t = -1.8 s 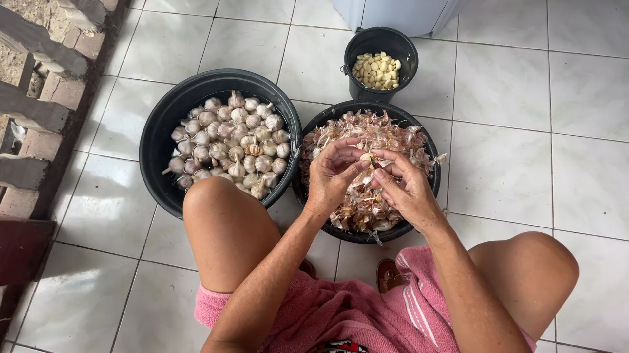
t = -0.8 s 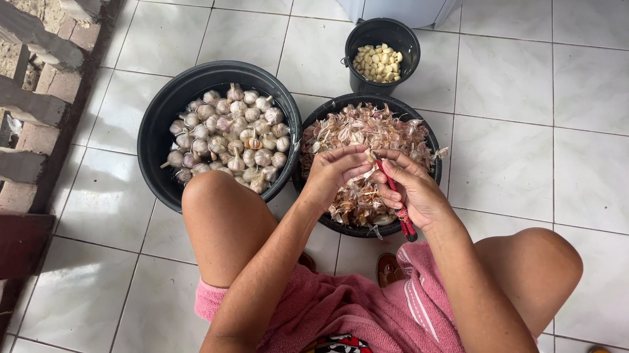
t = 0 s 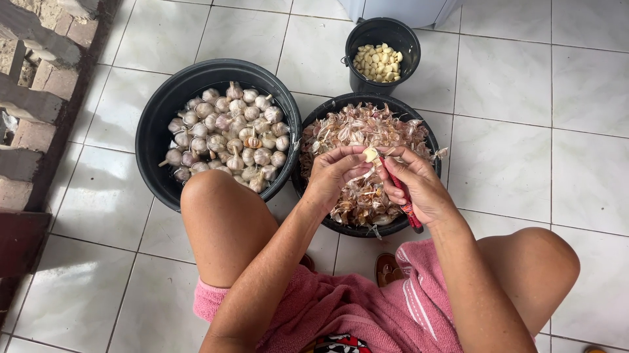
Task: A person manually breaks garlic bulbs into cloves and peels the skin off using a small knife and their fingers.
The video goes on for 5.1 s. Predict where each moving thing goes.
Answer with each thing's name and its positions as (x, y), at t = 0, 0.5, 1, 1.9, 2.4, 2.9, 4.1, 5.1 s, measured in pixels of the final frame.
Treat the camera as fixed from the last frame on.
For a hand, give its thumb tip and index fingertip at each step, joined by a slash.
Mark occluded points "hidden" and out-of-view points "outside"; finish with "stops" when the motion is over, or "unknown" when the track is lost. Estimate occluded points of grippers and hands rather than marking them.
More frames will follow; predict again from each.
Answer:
small red-handled knife: (402, 195) (400, 196) (404, 200) (412, 207) (395, 206) (379, 206) (392, 164) (374, 168)
garlic clove: (371, 154) (368, 151) (366, 152) (372, 159) (348, 117) hidden hidden hidden
left hand: (364, 158)/(363, 149) (369, 155)/(366, 148) (359, 152)/(362, 149) (365, 159)/(372, 155) (334, 133)/(327, 126) (274, 115)/(267, 105) (256, 161)/(254, 155) (360, 164)/(344, 129)
right hand: (390, 157)/(380, 149) (391, 155)/(381, 150) (380, 167)/(378, 143) (393, 157)/(385, 145) (357, 208)/(358, 199) (372, 215)/(370, 199) (382, 172)/(387, 155) (365, 168)/(364, 140)

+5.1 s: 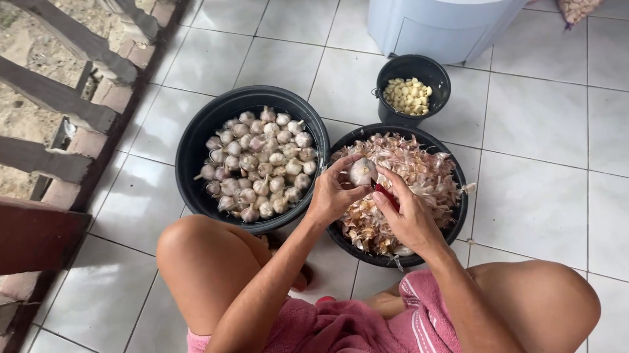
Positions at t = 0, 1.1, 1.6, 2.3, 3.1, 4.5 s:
small red-handled knife: (386, 196) (393, 216) (396, 192) (398, 187) (390, 189) (392, 192)
garlic bulb: (362, 172) (358, 179) (362, 192) (362, 193) (356, 192) (362, 193)
left hand: (372, 190)/(358, 155) (362, 201)/(351, 161) (363, 208)/(365, 178) (383, 212)/(370, 177) (372, 207)/(356, 180) (374, 210)/(359, 184)
right hand: (377, 195)/(377, 167) (387, 178)/(378, 171) (377, 196)/(380, 186) (382, 188)/(385, 195) (380, 187)/(380, 194) (384, 191)/(384, 190)

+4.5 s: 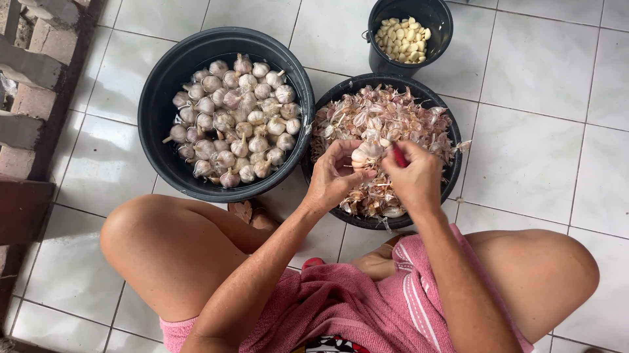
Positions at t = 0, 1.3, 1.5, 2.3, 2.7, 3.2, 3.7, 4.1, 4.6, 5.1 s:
small red-handled knife: (398, 156) (403, 158) (409, 153) (407, 187) (400, 189) (412, 182) (409, 188) (383, 165) (397, 205) (406, 194)
garlic bulb: (366, 157) (367, 168) (372, 168) (374, 173) (369, 176) (353, 154) (354, 161) (351, 159) (357, 165) (352, 172)
left hand: (378, 176)/(362, 146) (373, 187)/(373, 160) (372, 186)/(374, 151) (375, 187)/(387, 152) (366, 189)/(378, 167) (372, 168)/(364, 143) (380, 161)/(376, 153) (374, 161)/(371, 154) (373, 158)/(370, 154) (367, 158)/(369, 153)
right hand: (390, 154)/(389, 153) (392, 155)/(390, 153) (393, 153)/(392, 155) (377, 165)/(384, 164) (377, 174)/(378, 170) (401, 160)/(396, 148) (401, 147)/(392, 144) (382, 169)/(376, 148) (384, 163)/(376, 150) (396, 157)/(384, 146)

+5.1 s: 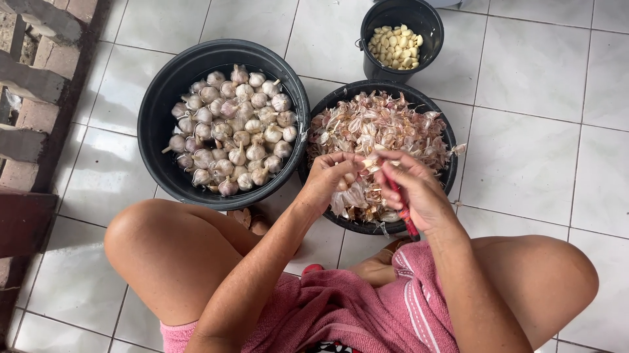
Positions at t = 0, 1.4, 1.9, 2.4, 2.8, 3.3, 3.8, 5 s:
small red-handled knife: (400, 199) (422, 200) (412, 187) (395, 175) (406, 164) (435, 156) (408, 166) (396, 180)
garlic bulb: (346, 178) (343, 168) (354, 172) (361, 177) (357, 171) (374, 103) (370, 160) hidden
left hand: (360, 164)/(363, 159) (364, 171)/(359, 146) (379, 178)/(373, 162) (377, 188)/(371, 173) (377, 180)/(368, 168) (393, 75)/(380, 82) (377, 177)/(385, 144) (371, 151)/(370, 155)
right hand: (388, 162)/(377, 152) (409, 155)/(401, 135) (387, 163)/(387, 165) (377, 181)/(379, 178) (394, 164)/(391, 170) (416, 155)/(413, 155) (378, 160)/(387, 157) (373, 163)/(381, 152)

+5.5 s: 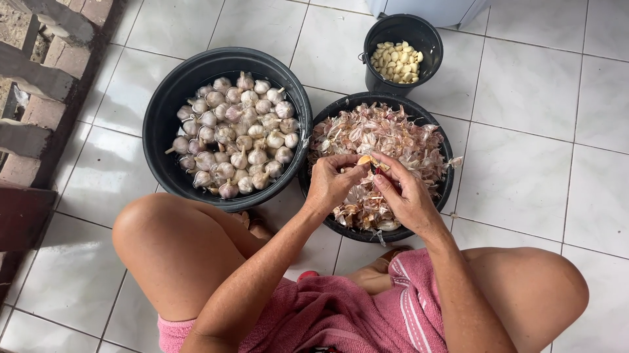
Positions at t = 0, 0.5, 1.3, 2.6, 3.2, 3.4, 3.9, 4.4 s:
small red-handled knife: (381, 174) (384, 177) hidden (398, 209) (420, 205) (413, 224) (406, 217) (412, 213)
garlic bulb: hidden hidden hidden (351, 179) (346, 169) stops
right hand: (376, 178)/(371, 152) (376, 178)/(370, 156) (389, 169)/(382, 154) (385, 171)/(376, 160) (411, 158)/(403, 146) (389, 174)/(384, 154) (387, 172)/(378, 162) (398, 168)/(389, 151)

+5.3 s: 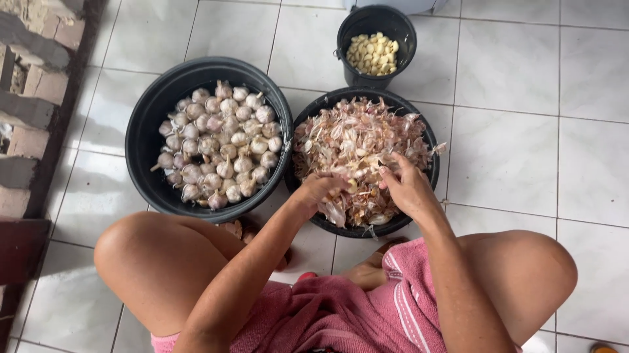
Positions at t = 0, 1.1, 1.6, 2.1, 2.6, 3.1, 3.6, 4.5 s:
small red-handled knife: hidden (380, 175) (392, 194) (374, 199) (358, 182) (361, 184) (380, 210) (389, 225)
garlic bulb: hidden (343, 174) (338, 162) (333, 176) (330, 174) (329, 176) (324, 176) (320, 170)
left hand: (347, 184)/(347, 183) (359, 193)/(354, 159) (351, 173)/(344, 148) (355, 171)/(351, 169) (352, 181)/(346, 172) (351, 181)/(344, 171) (352, 188)/(348, 170) (347, 179)/(340, 160)
right hand: (381, 174)/(389, 160) (355, 183)/(364, 178) (385, 160)/(379, 166) (359, 173)/(355, 169) (354, 186)/(349, 163) (352, 183)/(348, 166) (366, 177)/(357, 170) (356, 183)/(352, 165)

